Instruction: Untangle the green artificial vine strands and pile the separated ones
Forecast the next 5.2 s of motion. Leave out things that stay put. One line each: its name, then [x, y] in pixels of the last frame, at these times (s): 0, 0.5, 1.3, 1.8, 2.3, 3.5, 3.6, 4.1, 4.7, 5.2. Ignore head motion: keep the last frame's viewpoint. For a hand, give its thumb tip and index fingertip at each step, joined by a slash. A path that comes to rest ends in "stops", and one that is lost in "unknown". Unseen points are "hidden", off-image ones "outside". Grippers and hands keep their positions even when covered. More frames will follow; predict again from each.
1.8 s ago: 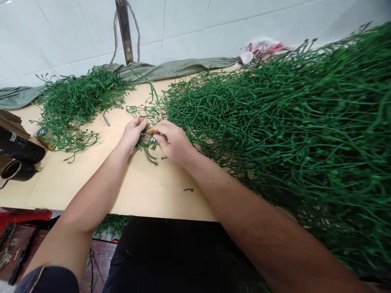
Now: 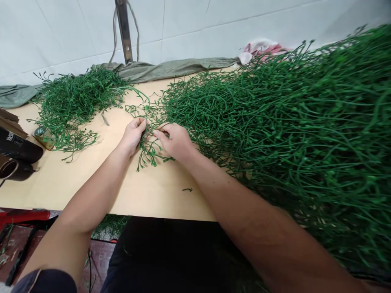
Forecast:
right hand: [153, 133]/[154, 138] [162, 122]/[161, 131] [158, 125]/[163, 137] [149, 139]/[158, 149] [165, 115]/[169, 120] [151, 134]/[154, 132] [150, 136]/[152, 139] [152, 135]/[154, 137] [158, 125]/[157, 128] [150, 132]/[150, 137]

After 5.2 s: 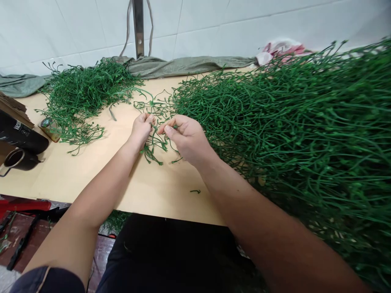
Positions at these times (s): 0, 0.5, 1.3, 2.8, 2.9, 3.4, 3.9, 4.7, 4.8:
green artificial vine sprig: [153, 133] [133, 129] [165, 131] [181, 141] [184, 182] [168, 135] [162, 135] [157, 134] [141, 131]
left hand: [153, 116]/[153, 121] [128, 111]/[130, 115] [175, 118]/[166, 128] [195, 134]/[181, 144] [202, 160]/[188, 166] [178, 120]/[173, 129] [175, 123]/[168, 126] [162, 121]/[158, 125] [142, 116]/[142, 119]
right hand: [160, 128]/[160, 133] [219, 96]/[219, 105] [194, 101]/[193, 113] [216, 90]/[216, 109] [260, 82]/[259, 104] [216, 92]/[214, 108] [169, 127]/[169, 122] [165, 135]/[167, 143] [152, 150]/[153, 159]

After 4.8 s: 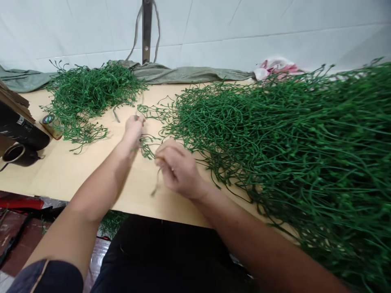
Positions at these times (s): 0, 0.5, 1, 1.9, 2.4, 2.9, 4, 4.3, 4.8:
green artificial vine sprig: [144, 133] [144, 135] [154, 140] [161, 138] [165, 134] [170, 144] [164, 150] [162, 139] [162, 141]
left hand: [145, 118]/[145, 122] [158, 114]/[151, 122] [169, 113]/[162, 122] [172, 115]/[168, 116] [146, 121]/[138, 122] [114, 89]/[136, 107] [176, 139]/[176, 131] [154, 125]/[159, 126] [162, 130]/[165, 130]
right hand: [157, 152]/[158, 160] [202, 121]/[209, 105] [148, 148]/[159, 147] [162, 141]/[166, 142] [169, 134]/[171, 134] [169, 130]/[175, 132] [163, 139]/[164, 139] [168, 131]/[173, 130] [171, 129]/[172, 140]

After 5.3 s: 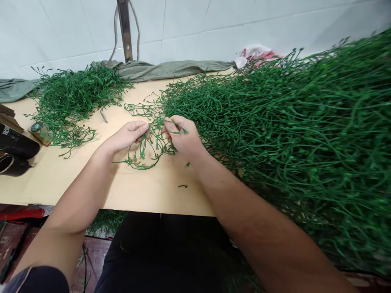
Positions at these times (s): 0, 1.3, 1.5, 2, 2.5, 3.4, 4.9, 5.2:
green artificial vine sprig: [150, 140] [152, 144] [151, 146] [152, 146] [156, 148] [147, 150] [144, 153] [147, 147]
left hand: [155, 125]/[147, 138] [159, 129]/[151, 141] [159, 129]/[153, 142] [158, 130]/[153, 143] [166, 141]/[154, 151] [150, 131]/[144, 140] [157, 134]/[154, 145] [152, 129]/[152, 139]
right hand: [161, 119]/[164, 132] [160, 128]/[159, 133] [162, 126]/[164, 133] [167, 119]/[171, 132] [173, 117]/[177, 128] [148, 140]/[152, 142] [176, 124]/[174, 119] [159, 129]/[156, 123]

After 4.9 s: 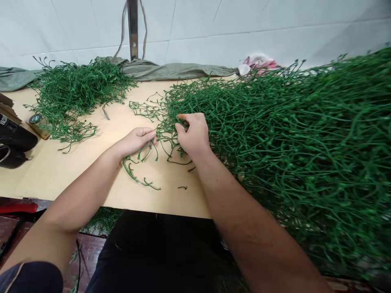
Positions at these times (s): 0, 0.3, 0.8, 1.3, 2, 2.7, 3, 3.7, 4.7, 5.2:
green artificial vine sprig: [145, 151] [149, 145] [148, 145] [142, 144] [143, 146] [134, 140] [137, 138] [137, 144] [112, 132] [7, 229]
left hand: [160, 134]/[156, 144] [155, 128]/[154, 138] [153, 127]/[153, 136] [147, 124]/[147, 131] [150, 123]/[151, 129] [132, 113]/[134, 119] [140, 115]/[140, 122] [140, 117]/[140, 122] [90, 94]/[99, 96] [13, 209]/[18, 217]
right hand: [179, 124]/[178, 119] [163, 128]/[160, 123] [158, 135]/[165, 143] [160, 132]/[166, 147] [148, 138]/[151, 140] [148, 145]/[149, 152] [187, 117]/[193, 104] [144, 149]/[146, 159] [146, 147]/[144, 141] [153, 143]/[150, 140]

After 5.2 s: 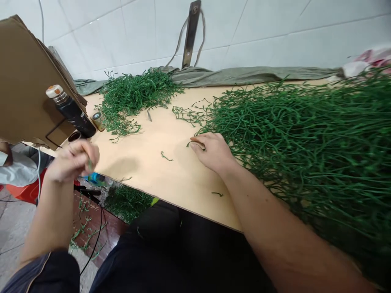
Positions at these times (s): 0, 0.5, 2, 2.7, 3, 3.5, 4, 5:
tangled green artificial vine sprig: hidden hidden hidden [206, 120] [201, 118] [199, 120] [201, 126] [192, 132]
left hand: [95, 159]/[95, 166] [120, 178]/[117, 183] unknown
right hand: [192, 144]/[189, 141] [193, 145]/[191, 142] [193, 145]/[190, 142] [194, 128]/[195, 132] [191, 130]/[194, 126] [206, 121]/[202, 129] [215, 116]/[210, 130] [201, 134]/[200, 134]

